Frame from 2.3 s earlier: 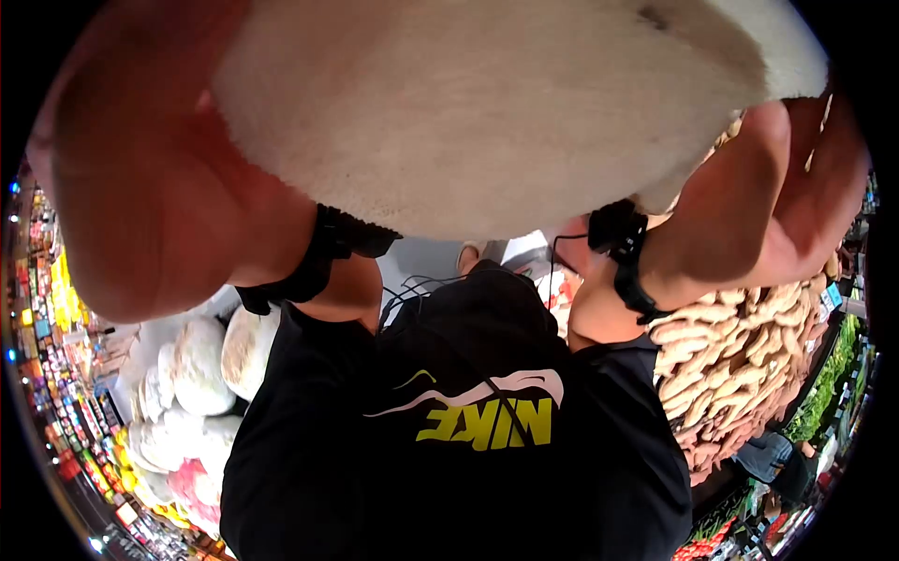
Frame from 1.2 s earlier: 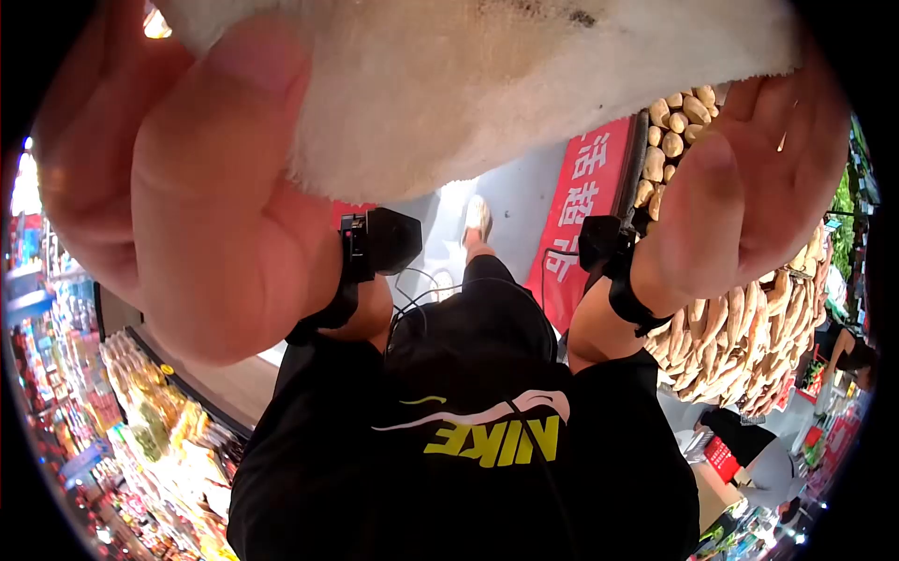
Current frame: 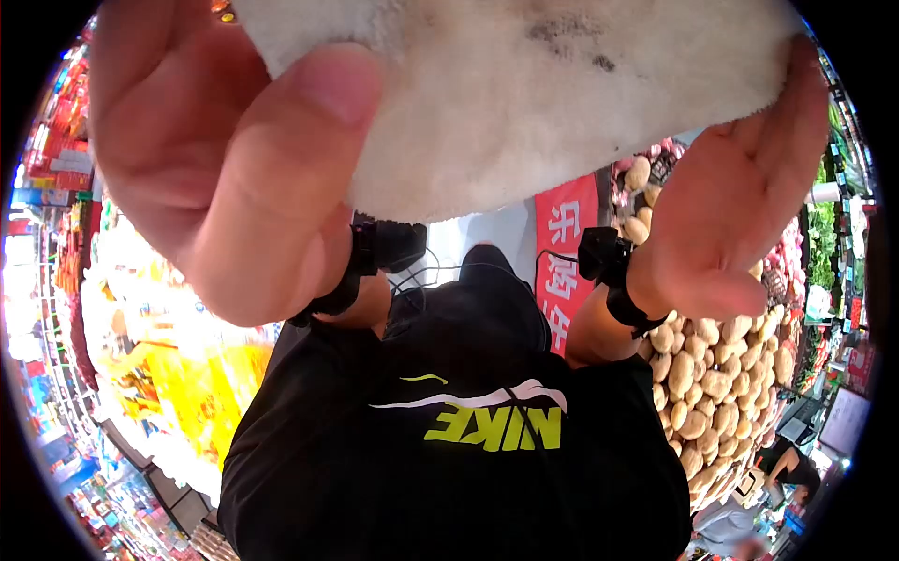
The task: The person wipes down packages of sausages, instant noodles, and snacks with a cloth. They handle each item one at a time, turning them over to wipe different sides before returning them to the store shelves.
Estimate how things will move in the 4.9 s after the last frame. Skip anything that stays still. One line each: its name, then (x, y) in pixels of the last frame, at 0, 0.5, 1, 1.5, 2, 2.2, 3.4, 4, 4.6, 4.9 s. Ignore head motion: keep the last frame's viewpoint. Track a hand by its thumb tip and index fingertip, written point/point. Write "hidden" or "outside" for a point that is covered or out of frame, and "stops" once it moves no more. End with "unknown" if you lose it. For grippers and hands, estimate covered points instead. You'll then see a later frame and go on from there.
white cleaning cloth: (527, 91) outside hidden hidden hidden hidden outside hidden hidden hidden
left hand: (272, 186)/outside outside unknown

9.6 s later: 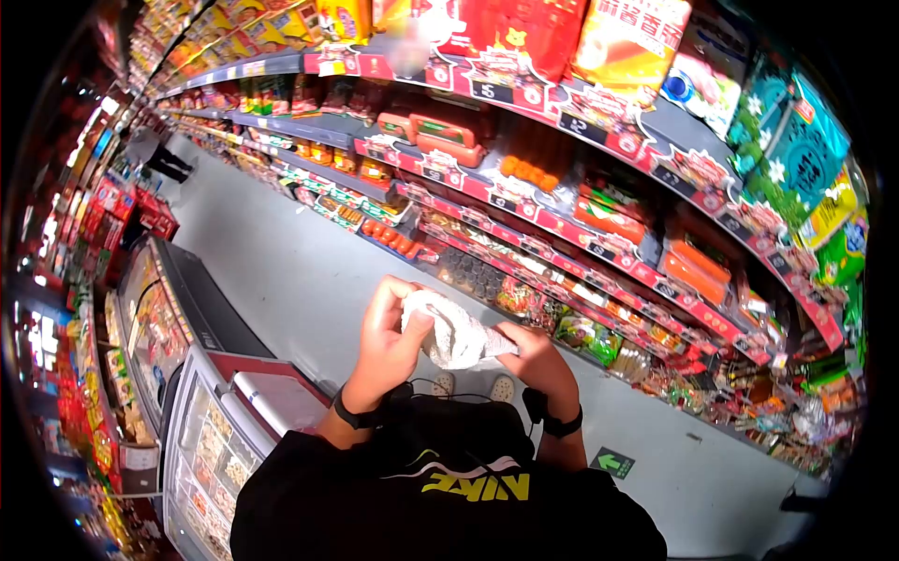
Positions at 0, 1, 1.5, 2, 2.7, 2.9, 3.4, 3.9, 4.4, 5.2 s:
white cleaning cloth: (452, 331) (401, 246) (539, 86) (530, 56) (536, 46) (482, 108) (319, 222) (352, 264) (391, 273) (456, 308)
red and gold sausage pack: (520, 31) (520, 31) (520, 31) outside outside (473, 18) (392, 160) (364, 258) (422, 269) (455, 284)
left hand: (429, 306)/(421, 299) (338, 240)/(342, 220) (459, 32)/(456, 14) (500, 14)/outside outside (419, 23)/outside (324, 195)/(368, 173) (320, 284)/(349, 246) (390, 305)/(415, 259) (423, 314)/(441, 272)
right hand: (501, 352)/(494, 331) (396, 241)/(419, 213) (547, 87)/(575, 37) (557, 59)/(567, 17) (549, 11)/(535, 4) (499, 72)/(504, 43) (318, 223)/(320, 178) (366, 238)/(378, 217) (388, 280)/(414, 234) (461, 307)/(483, 270)

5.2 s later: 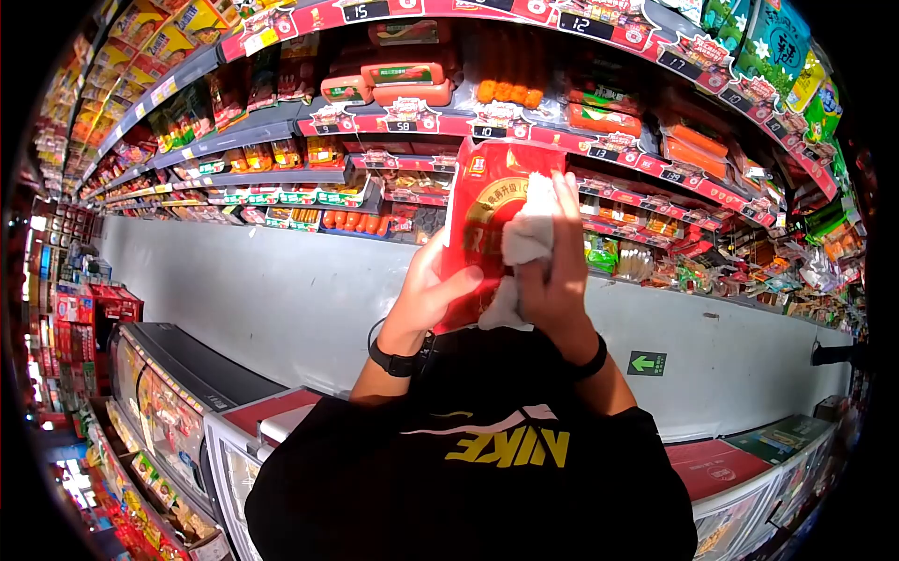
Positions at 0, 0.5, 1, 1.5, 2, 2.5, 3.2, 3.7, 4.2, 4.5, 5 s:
white cleaning cloth: (523, 245) (546, 223) (505, 237) (482, 230) (544, 249) (481, 277) (530, 239) (530, 217) (493, 281) (532, 237) (546, 202)
red and gold sausage pack: (492, 224) (493, 223) (483, 191) (519, 159) (485, 189) (472, 195) (498, 251) (497, 243) (509, 200) (485, 210) (491, 205)
left hand: (479, 269)/(478, 215) (476, 261)/(480, 211) (469, 227)/(475, 186) (497, 252)/(504, 212) (472, 210)/(471, 174) (441, 200)/(506, 184) (478, 220)/(530, 223) (502, 233)/(523, 221) (461, 208)/(512, 209) (430, 203)/(494, 171) (433, 205)/(492, 169)
right hand: (525, 243)/(542, 191) (546, 227)/(534, 198) (498, 247)/(515, 188) (496, 247)/(486, 199) (536, 234)/(539, 197) (498, 268)/(489, 224) (533, 231)/(539, 168) (550, 209)/(546, 158) (498, 277)/(490, 249) (527, 246)/(529, 207) (533, 209)/(539, 171)

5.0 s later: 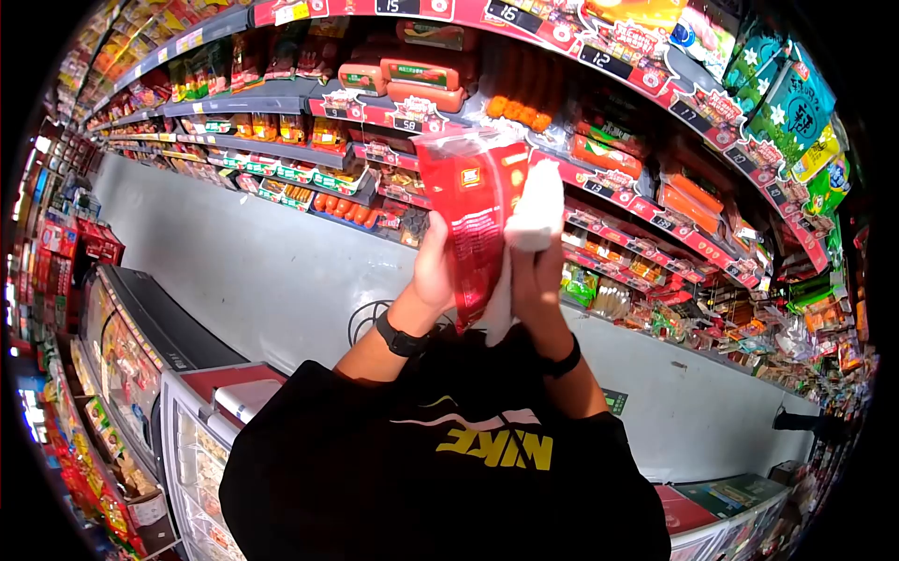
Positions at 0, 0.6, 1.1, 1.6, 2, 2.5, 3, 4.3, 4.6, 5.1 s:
white cleaning cloth: (531, 224) (527, 233) (478, 166) (410, 151) (495, 139) (525, 114) (554, 121) (552, 141) (536, 135) (519, 138)
red and gold sausage pack: (475, 217) (455, 204) (447, 177) (379, 99) (456, 125) (457, 84) outside outside stops
left hand: (420, 207)/(484, 183) (387, 184)/(484, 148) (417, 173)/(470, 162) (342, 123)/(386, 96) (397, 123)/(396, 72) (396, 86)/(395, 59) outside outside outside outside
right hand: (517, 230)/(531, 194) (521, 253)/(523, 211) (484, 185)/(487, 132) (363, 193)/(401, 134) (446, 151)/(472, 125) (484, 123)/(499, 104) (540, 131)/(532, 113) (532, 153)/(533, 129) (519, 148)/(512, 129) (497, 146)/(500, 130)

